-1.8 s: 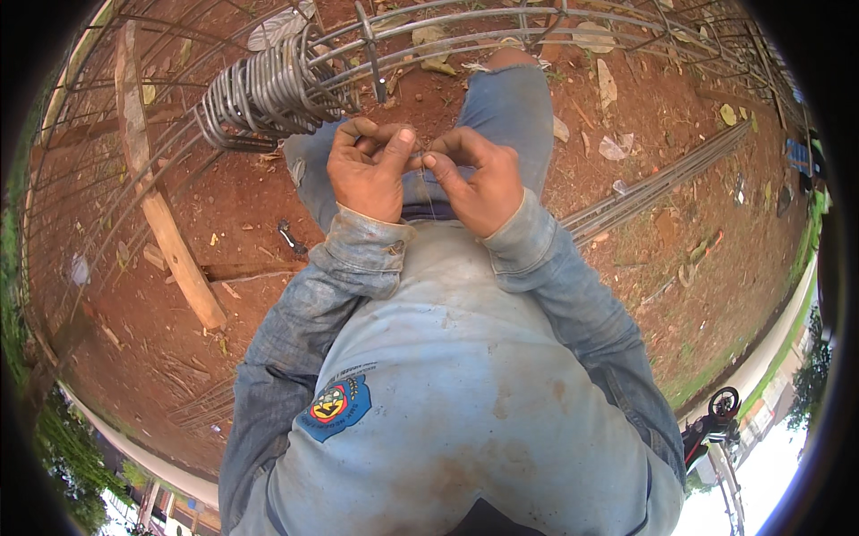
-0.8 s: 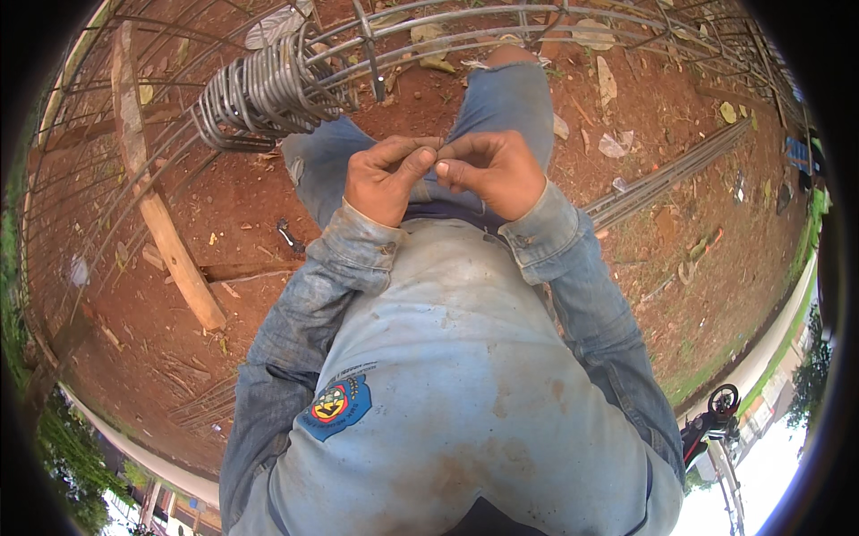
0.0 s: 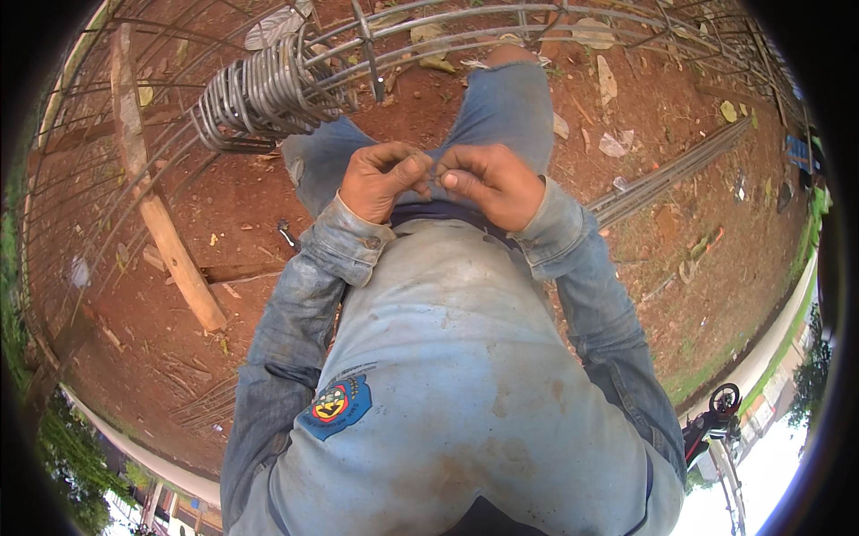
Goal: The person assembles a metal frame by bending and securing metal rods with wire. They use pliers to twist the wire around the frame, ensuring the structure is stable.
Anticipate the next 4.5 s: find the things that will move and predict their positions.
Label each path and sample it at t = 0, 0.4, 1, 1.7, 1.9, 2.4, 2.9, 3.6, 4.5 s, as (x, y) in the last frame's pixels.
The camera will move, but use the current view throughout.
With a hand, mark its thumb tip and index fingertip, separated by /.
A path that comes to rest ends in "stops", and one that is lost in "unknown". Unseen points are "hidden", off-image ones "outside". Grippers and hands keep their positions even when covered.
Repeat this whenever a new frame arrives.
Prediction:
thin tie wire: (435, 170) (410, 158) (415, 156) (356, 156) (343, 156) (316, 158) (391, 111) (385, 93) hidden
left hand: (418, 157)/(428, 160) (393, 141)/(400, 152) (406, 139)/(402, 148) (229, 137)/(240, 131) (229, 134)/(243, 134) (307, 155)/(307, 156) (393, 116)/(381, 109) (387, 105)/(376, 89) (384, 92)/(368, 81)
right hand: (443, 180)/(442, 178) (413, 165)/(417, 162) (430, 157)/(424, 152) (437, 100)/(435, 91) (428, 96)/(425, 84) (418, 115)/(409, 101) (426, 125)/(419, 109) (426, 123)/(419, 108) (416, 130)/(415, 133)

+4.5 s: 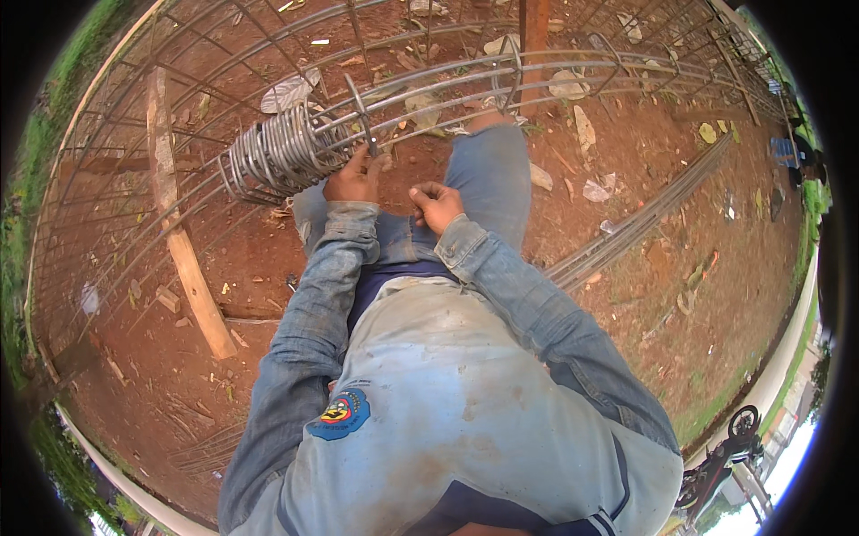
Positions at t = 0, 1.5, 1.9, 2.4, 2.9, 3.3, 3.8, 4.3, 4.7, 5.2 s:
thin tie wire: hidden hidden hidden hidden hidden hidden (381, 158) (382, 158) (412, 167) (402, 134)
left hand: (379, 157)/(366, 148) (383, 160)/(372, 145) (394, 181)/(365, 142) (396, 184)/(367, 142) (396, 180)/(366, 143) (383, 161)/(371, 152) (381, 160)/(367, 153) (380, 159)/(367, 153) (383, 158)/(371, 151) (388, 157)/(376, 149)
right hand: (409, 191)/(409, 194) (410, 169)/(411, 172) (480, 205)/(480, 210) (455, 204)/(456, 205) (447, 200)/(451, 200) (402, 172)/(404, 170) (384, 153)/(380, 143) (385, 157)/(381, 148) (438, 174)/(442, 173) (421, 129)/(419, 125)

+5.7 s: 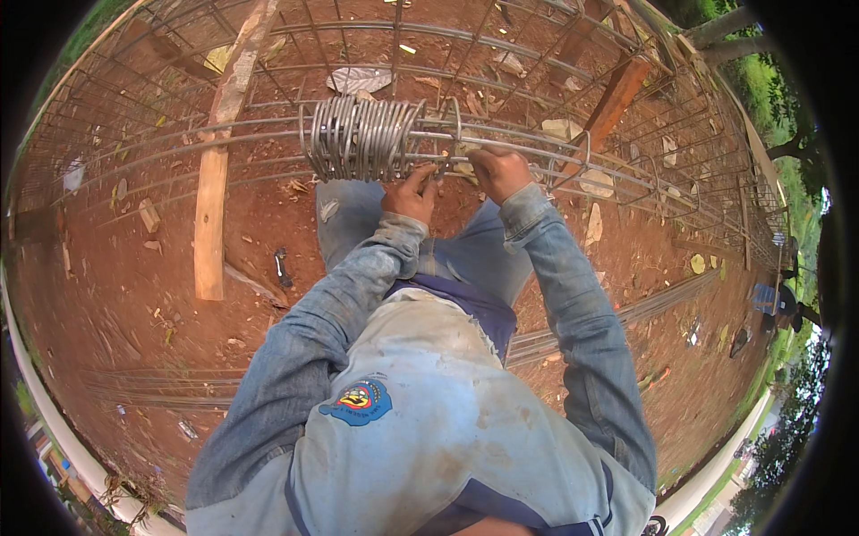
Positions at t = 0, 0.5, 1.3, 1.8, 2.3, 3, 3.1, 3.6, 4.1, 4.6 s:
thin tie wire: (454, 159) (452, 160) (444, 158) (438, 163) (435, 163) (431, 159) (430, 159) (428, 164) (431, 172) (423, 172)
left hand: (438, 183)/(432, 168) (435, 182)/(429, 170) (431, 187)/(424, 169) (431, 177)/(410, 170) (429, 173)/(421, 165) (425, 173)/(420, 164) (423, 174)/(419, 167) (421, 174)/(415, 168) (425, 174)/(425, 177) (414, 172)/(415, 171)
right hand: (473, 166)/(467, 156) (477, 168)/(469, 154) (475, 174)/(462, 159) (461, 170)/(447, 156) (454, 165)/(443, 154) (452, 162)/(450, 157) (452, 163)/(449, 157) (449, 168)/(443, 155) (441, 188)/(442, 180) (436, 188)/(434, 180)

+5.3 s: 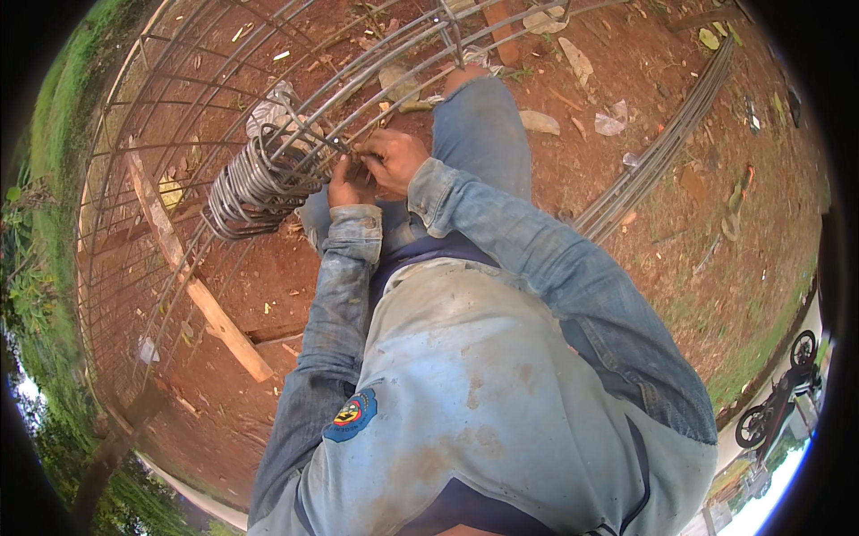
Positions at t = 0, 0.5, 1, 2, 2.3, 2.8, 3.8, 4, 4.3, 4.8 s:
left hand: (341, 157)/(352, 148) (347, 157)/(357, 156) (345, 159)/(359, 155) (355, 157)/(374, 151) (367, 153)/(370, 148) (364, 154)/(368, 149) (354, 161)/(357, 157) (358, 162)/(359, 160) (354, 162)/(358, 159) (343, 166)/(357, 154)

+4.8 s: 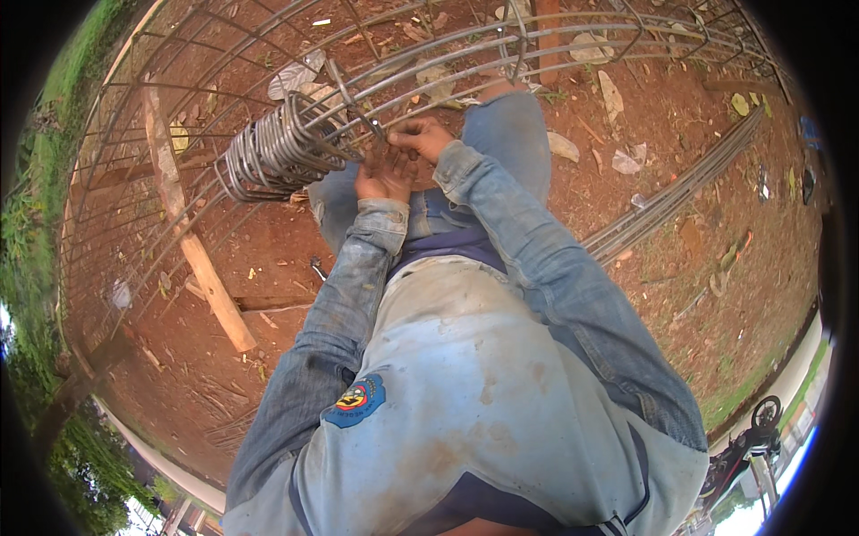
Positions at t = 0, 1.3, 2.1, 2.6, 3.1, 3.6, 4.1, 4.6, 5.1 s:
thin tie wire: (384, 137) hidden (376, 134) stops
long-handled steel pliers: hidden (579, 270) (595, 246) (420, 228) (468, 178) (445, 210) (445, 226) (438, 210) (407, 175)
left hand: (365, 147)/(382, 138) (376, 138)/(374, 135) (408, 180)/(399, 169) (474, 182)/(477, 176) (434, 169)/(416, 146) (365, 157)/(330, 129) (358, 142)/(348, 130) (356, 136)/(353, 126) (358, 134)/(355, 127)
right hand: (386, 138)/(384, 137) (583, 144)/(576, 145) (595, 252)/(600, 250) (512, 229)/(527, 205) (448, 208)/(455, 194) (427, 236)/(430, 227) (442, 258)/(436, 248) (437, 246)/(430, 233) (418, 208)/(407, 184)

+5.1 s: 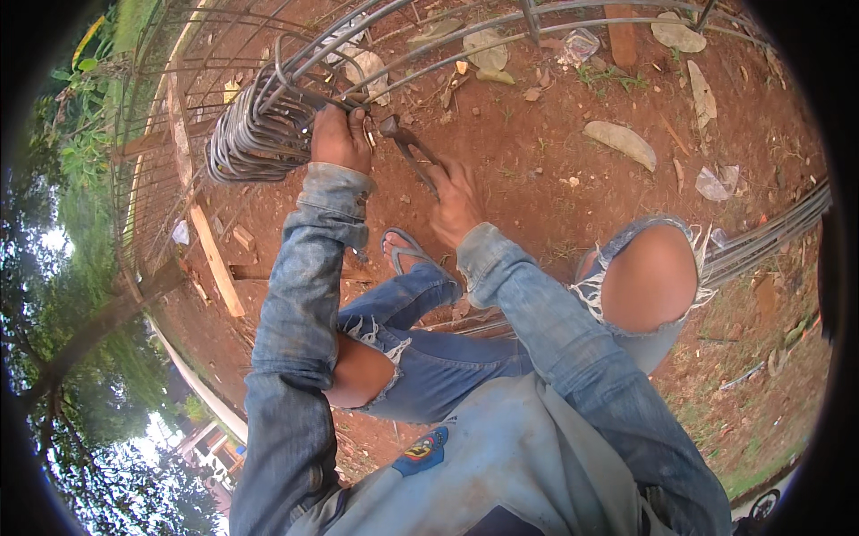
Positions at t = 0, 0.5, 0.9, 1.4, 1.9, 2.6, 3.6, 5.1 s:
thin tie wire: (362, 110) (362, 113) (362, 114) (361, 109) (361, 110) (364, 111) (366, 119) (379, 89)
long-handled steel pliers: (420, 159) (406, 159) (404, 158) (445, 171) (419, 211) (419, 176) (411, 162) (419, 150)
left hand: (358, 110)/(357, 102) (357, 112)/(354, 109) (356, 112)/(354, 106) (354, 109)/(352, 102) (355, 112)/(358, 103) (359, 113)/(359, 103) (359, 109)/(354, 115) (436, 128)/(432, 142)
right hand: (438, 198)/(426, 169) (420, 210)/(410, 167) (415, 204)/(402, 164) (440, 206)/(438, 188) (425, 211)/(424, 209) (420, 207)/(420, 200) (414, 208)/(408, 177) (423, 187)/(412, 167)

